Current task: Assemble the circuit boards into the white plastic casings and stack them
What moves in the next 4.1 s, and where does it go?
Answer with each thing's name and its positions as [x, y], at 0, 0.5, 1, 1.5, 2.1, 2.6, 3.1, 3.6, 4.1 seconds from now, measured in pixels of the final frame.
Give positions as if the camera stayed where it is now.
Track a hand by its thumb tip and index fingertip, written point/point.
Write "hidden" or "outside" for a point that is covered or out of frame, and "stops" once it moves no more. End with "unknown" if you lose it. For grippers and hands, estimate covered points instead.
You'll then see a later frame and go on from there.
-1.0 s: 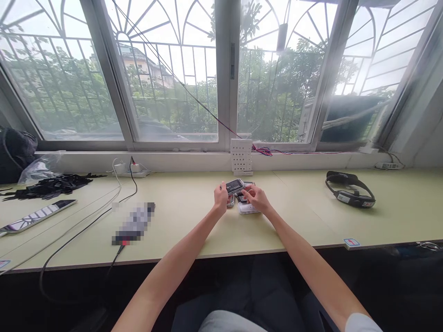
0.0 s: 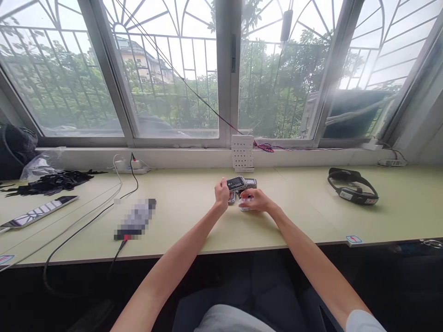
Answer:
white plastic casing with blue label: [245, 202] [246, 203] [246, 202] [246, 202] [247, 201] [248, 198] [250, 188] [258, 190] [258, 192]
right hand: [240, 206]/[240, 199] [242, 211]/[239, 200] [241, 209]/[240, 200] [241, 207]/[240, 201] [240, 201]/[242, 200] [244, 195]/[241, 197] [250, 183]/[247, 185] [261, 175]/[262, 179] [260, 181]/[264, 184]

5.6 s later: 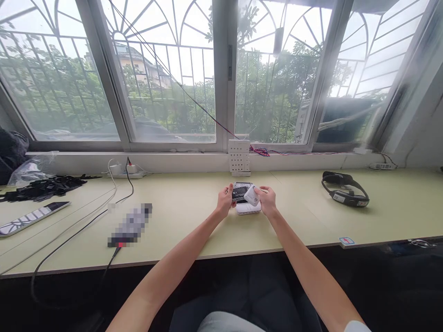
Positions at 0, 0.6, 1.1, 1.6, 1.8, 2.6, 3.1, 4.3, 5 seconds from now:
left hand: [234, 182]/[234, 191] [238, 184]/[236, 192] [237, 187]/[235, 193] [240, 186]/[239, 193] [240, 185]/[240, 193] [244, 190]/[240, 193] [249, 196]/[242, 192] [251, 199]/[243, 191] [251, 199]/[244, 191]
right hand: [255, 187]/[261, 188] [250, 188]/[255, 191] [248, 190]/[251, 198] [249, 188]/[251, 194] stops

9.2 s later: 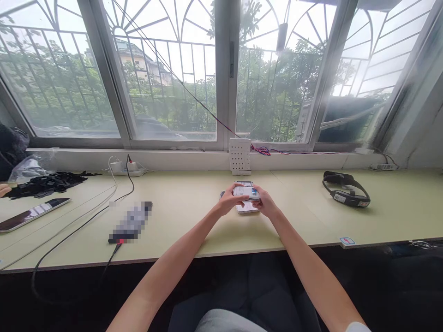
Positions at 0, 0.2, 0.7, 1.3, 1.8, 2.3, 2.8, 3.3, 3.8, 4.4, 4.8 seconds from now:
white plastic casing with blue label: [246, 193] [243, 191] [243, 191] [243, 191] [243, 192] [242, 192] [240, 190] [225, 183] [220, 184] [240, 190] [263, 182]
left hand: [249, 197]/[245, 187] [248, 194]/[242, 186] [249, 195]/[242, 186] [247, 194]/[241, 186] [245, 189]/[241, 187] [245, 188]/[239, 186] [237, 182]/[231, 184] [224, 176]/[219, 177] [219, 179]/[215, 179] [242, 189]/[236, 181] [221, 185]/[221, 183]
right hand: [252, 185]/[251, 191] [249, 186]/[252, 195] [247, 188]/[253, 195] [248, 186]/[252, 195] [247, 187]/[253, 195] [247, 186]/[250, 195] [242, 192]/[244, 201] [247, 185]/[250, 199] [248, 185]/[252, 195] [237, 199]/[241, 187] [259, 187]/[267, 179]

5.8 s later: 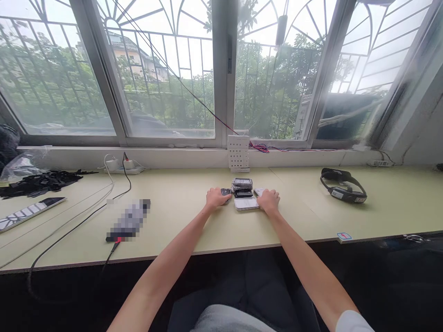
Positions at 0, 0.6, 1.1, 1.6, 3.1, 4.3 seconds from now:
black circuit board with battery: [226, 196] [223, 193] [225, 196] [223, 190] [235, 190] [235, 189]
white plastic casing with blue label: [246, 203] [246, 203] [242, 204] [243, 202] [246, 193] [249, 190]
left hand: [231, 195]/[221, 195] [228, 198]/[219, 191] [229, 196]/[223, 192] [228, 183]/[224, 187] [243, 193]/[237, 185] [234, 179]/[237, 183]
right hand: [255, 193]/[261, 194] [238, 199]/[239, 197] [236, 211]/[235, 203] [236, 204]/[237, 203] [248, 183]/[253, 186] [249, 182]/[252, 187]

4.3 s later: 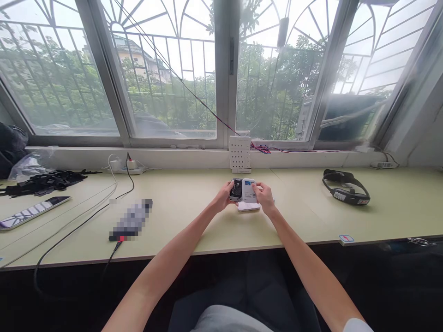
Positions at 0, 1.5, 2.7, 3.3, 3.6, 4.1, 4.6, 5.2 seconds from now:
white plastic casing with blue label: [250, 191] [242, 196] [237, 190] [239, 189] stops
left hand: [235, 180]/[238, 184] [245, 191]/[244, 191] [238, 188]/[238, 186] [242, 188]/[241, 188] [245, 191]/[244, 191] stops
right hand: [251, 183]/[253, 187] [246, 188]/[249, 188] [243, 188]/[249, 194] [241, 193]/[250, 202] stops

